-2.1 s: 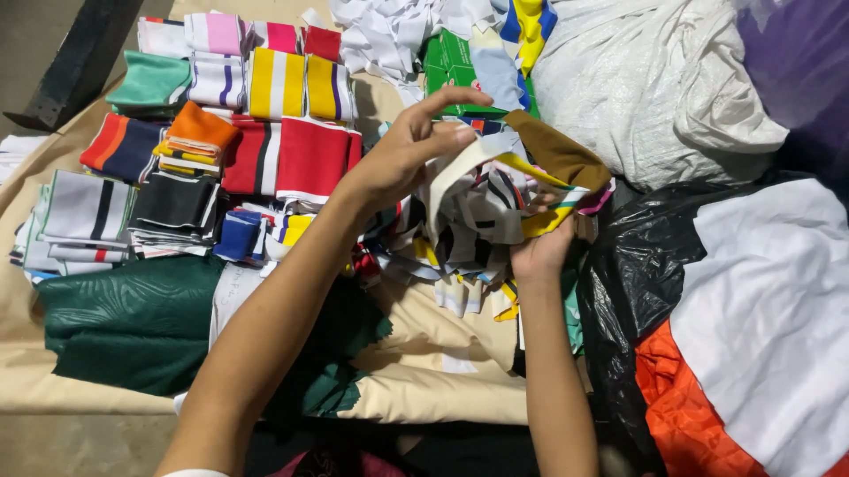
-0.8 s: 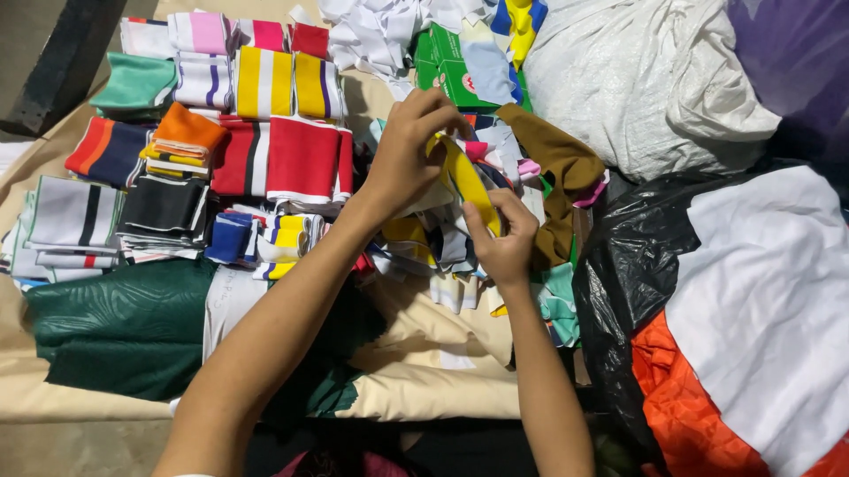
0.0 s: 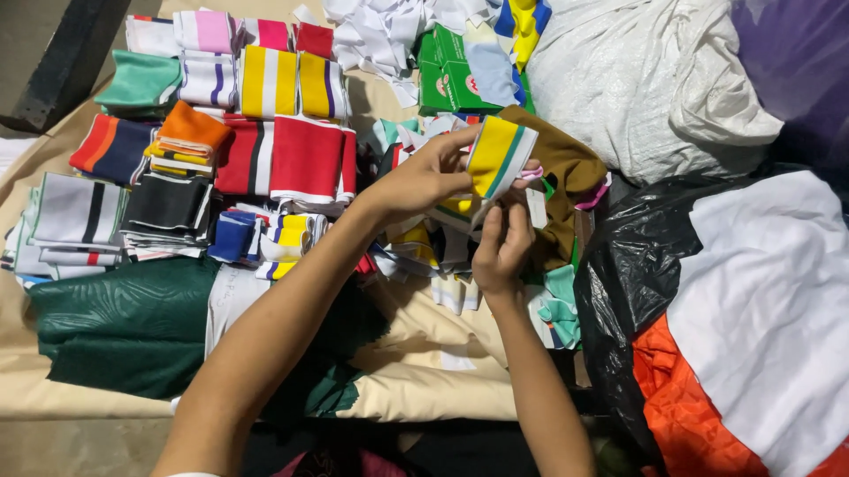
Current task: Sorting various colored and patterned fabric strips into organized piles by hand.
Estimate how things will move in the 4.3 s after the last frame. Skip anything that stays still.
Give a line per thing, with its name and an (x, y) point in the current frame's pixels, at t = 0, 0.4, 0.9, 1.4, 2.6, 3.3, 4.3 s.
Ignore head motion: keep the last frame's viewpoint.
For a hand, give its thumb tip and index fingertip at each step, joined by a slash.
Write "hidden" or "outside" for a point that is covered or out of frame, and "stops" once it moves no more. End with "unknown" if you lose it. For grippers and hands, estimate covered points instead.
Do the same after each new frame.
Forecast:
yellow, teal and white striped fabric strip: (497, 159) (487, 139) (470, 126) (440, 99) (515, 215) (469, 182) (509, 189)
left hand: (465, 187)/(508, 124) (466, 176)/(495, 103) (472, 154)/(474, 83) (448, 140)/(441, 59) (503, 206)/(508, 185) (468, 152)/(479, 167) (495, 227)/(482, 215)
right hand: (498, 211)/(490, 206) (452, 217)/(466, 212) (466, 215)/(481, 233) (475, 221)/(475, 205) (542, 210)/(527, 200) (535, 211)/(518, 187) (555, 186)/(543, 186)

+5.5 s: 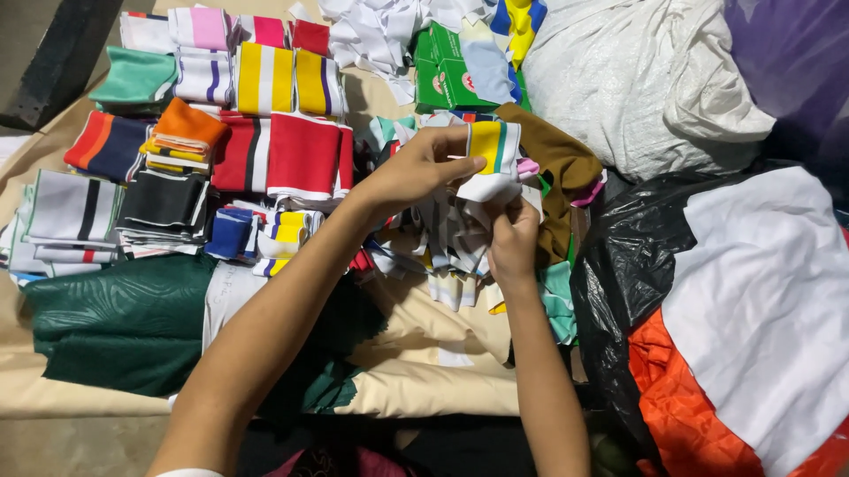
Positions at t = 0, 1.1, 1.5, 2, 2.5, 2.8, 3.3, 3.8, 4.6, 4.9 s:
yellow, teal and white striped fabric strip: (492, 159) (480, 181) (479, 181) (477, 186) (483, 197) (483, 182) (470, 164) (430, 138) (412, 122) (406, 123)
left hand: (482, 163)/(495, 155) (471, 201)/(484, 172) (475, 196)/(484, 173) (475, 172)/(459, 177) (471, 210)/(497, 200) (481, 176)/(502, 167) (459, 126)/(472, 131) (355, 47)/(380, 57) (314, 53)/(339, 58) (307, 51)/(333, 61)
right hand: (492, 207)/(488, 195) (489, 197)/(460, 207) (484, 205)/(462, 212) (487, 198)/(474, 212) (496, 199)/(495, 216) (508, 198)/(485, 193) (462, 206)/(473, 189) (512, 197)/(492, 198) (505, 185)/(513, 194) (507, 187)/(522, 175)

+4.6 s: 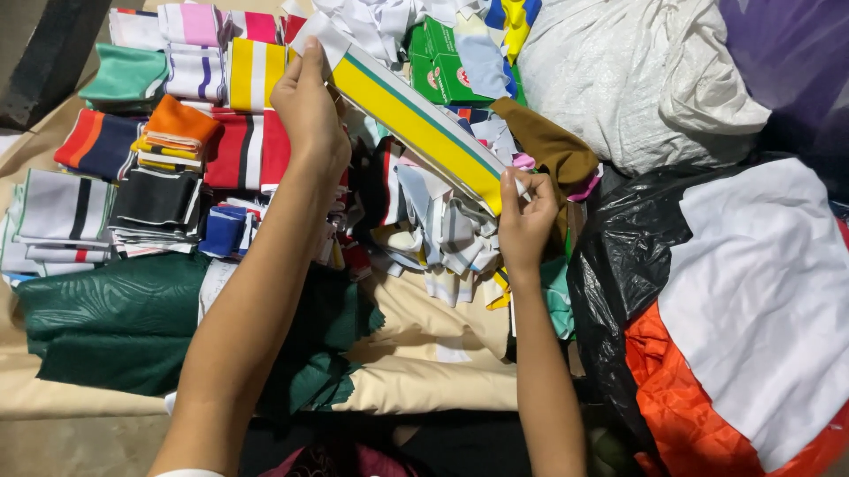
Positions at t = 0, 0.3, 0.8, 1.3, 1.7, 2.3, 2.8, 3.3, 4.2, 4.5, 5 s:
yellow, teal and white striped fabric strip: (409, 117) (403, 118) (397, 125) (397, 119) (396, 120) (420, 146) (420, 148) (481, 183) (482, 183) (465, 188) (464, 186)
left hand: (310, 46)/(335, 51) (302, 45)/(329, 55) (306, 47)/(330, 47) (305, 42)/(336, 50) (314, 42)/(342, 51) (470, 182)/(484, 176) (476, 202)/(477, 195) (458, 175)/(456, 156) (460, 173)/(460, 141) (466, 183)/(469, 161) (475, 189)/(464, 166)
right hand: (503, 180)/(511, 189) (505, 182)/(520, 170) (500, 182)/(503, 176) (500, 184)/(500, 177) (495, 187)/(499, 177) (494, 182)/(502, 178) (503, 179)/(503, 181) (517, 179)/(532, 164) (522, 176)/(540, 174) (476, 186)/(496, 178) (481, 200)/(488, 186)

